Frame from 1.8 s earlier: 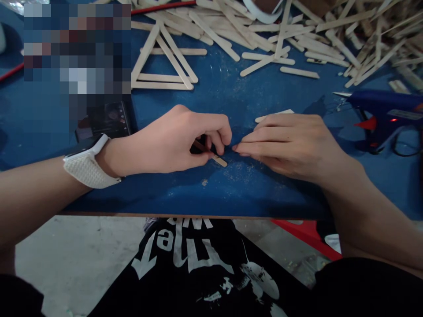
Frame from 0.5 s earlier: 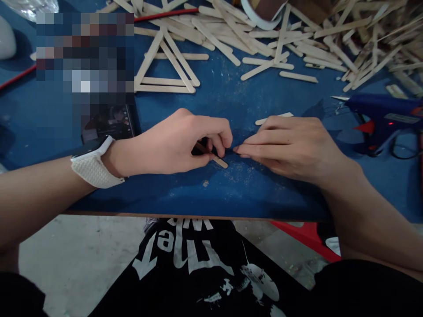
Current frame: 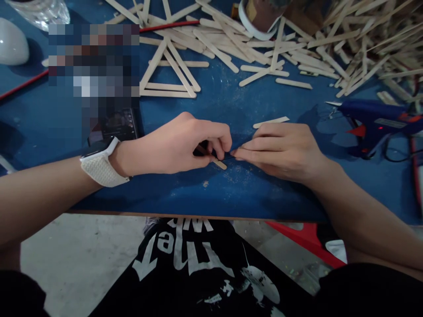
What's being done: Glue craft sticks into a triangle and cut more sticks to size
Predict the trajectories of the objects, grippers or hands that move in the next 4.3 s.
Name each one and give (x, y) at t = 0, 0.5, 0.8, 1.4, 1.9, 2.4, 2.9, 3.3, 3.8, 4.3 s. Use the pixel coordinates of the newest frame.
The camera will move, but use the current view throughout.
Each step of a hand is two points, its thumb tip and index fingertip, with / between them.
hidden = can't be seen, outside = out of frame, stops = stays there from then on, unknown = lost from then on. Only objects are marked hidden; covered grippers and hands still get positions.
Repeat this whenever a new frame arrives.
right hand: (240, 152)/(231, 157) (231, 154)/(224, 156) (234, 154)/(228, 156) (236, 153)/(231, 157) (228, 155)/(223, 158) (235, 153)/(237, 160) (229, 156)/(226, 156) (251, 149)/(237, 153) (247, 150)/(234, 153) (244, 150)/(237, 156)

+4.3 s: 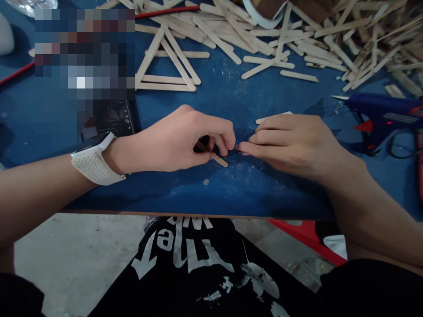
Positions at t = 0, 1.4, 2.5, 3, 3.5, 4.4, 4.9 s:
yellow utility knife: hidden (303, 128) hidden (309, 113) (309, 117) (313, 124) (313, 125)
left hand: (215, 152)/(229, 157) (215, 152)/(226, 158) (213, 152)/(224, 157) (213, 151)/(222, 159) (211, 151)/(219, 161) (212, 152)/(222, 160) (212, 152)/(227, 158)
right hand: (246, 147)/(239, 153) (230, 153)/(227, 161) (234, 152)/(241, 148) (237, 147)/(242, 152) (239, 148)/(237, 152) (239, 147)/(237, 154) (239, 150)/(234, 154)

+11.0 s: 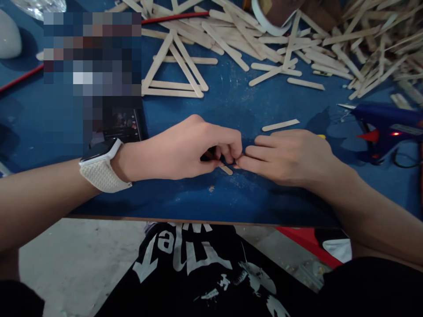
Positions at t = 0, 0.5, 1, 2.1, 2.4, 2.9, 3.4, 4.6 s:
yellow utility knife: (322, 137) (319, 137) (317, 138) (320, 137) (320, 136) (321, 137) (323, 138) (324, 150)
right hand: (244, 156)/(243, 161) (241, 156)/(238, 160) (237, 161)/(238, 162) (243, 155)/(241, 160) (242, 155)/(244, 162) (244, 157)/(242, 161) (244, 158)/(243, 162) (240, 157)/(245, 165)

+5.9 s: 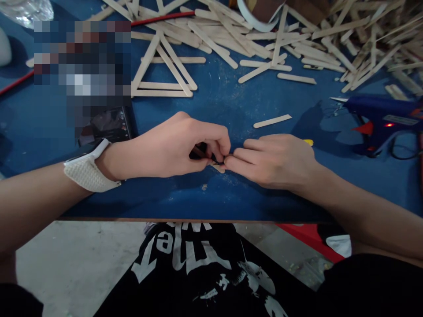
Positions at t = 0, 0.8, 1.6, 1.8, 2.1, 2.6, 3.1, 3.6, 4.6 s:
right hand: (228, 161)/(233, 163) (226, 160)/(234, 165) (226, 159)/(235, 166) (226, 160)/(231, 163) (228, 159)/(235, 162) (226, 160)/(233, 162) (226, 161)/(233, 164) (224, 161)/(233, 161) (237, 161)/(231, 164)

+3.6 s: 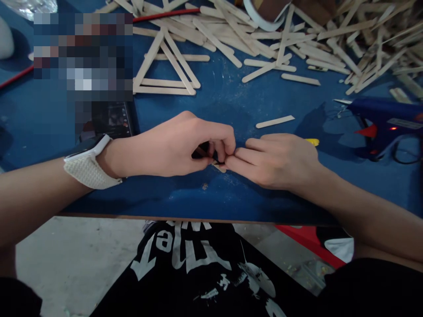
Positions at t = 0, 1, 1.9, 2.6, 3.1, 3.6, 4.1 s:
right hand: (226, 160)/(234, 161) (239, 160)/(232, 164) (237, 160)/(229, 163) (235, 161)/(231, 164) (232, 164)/(227, 167) (236, 161)/(227, 161) (234, 161)/(226, 161)

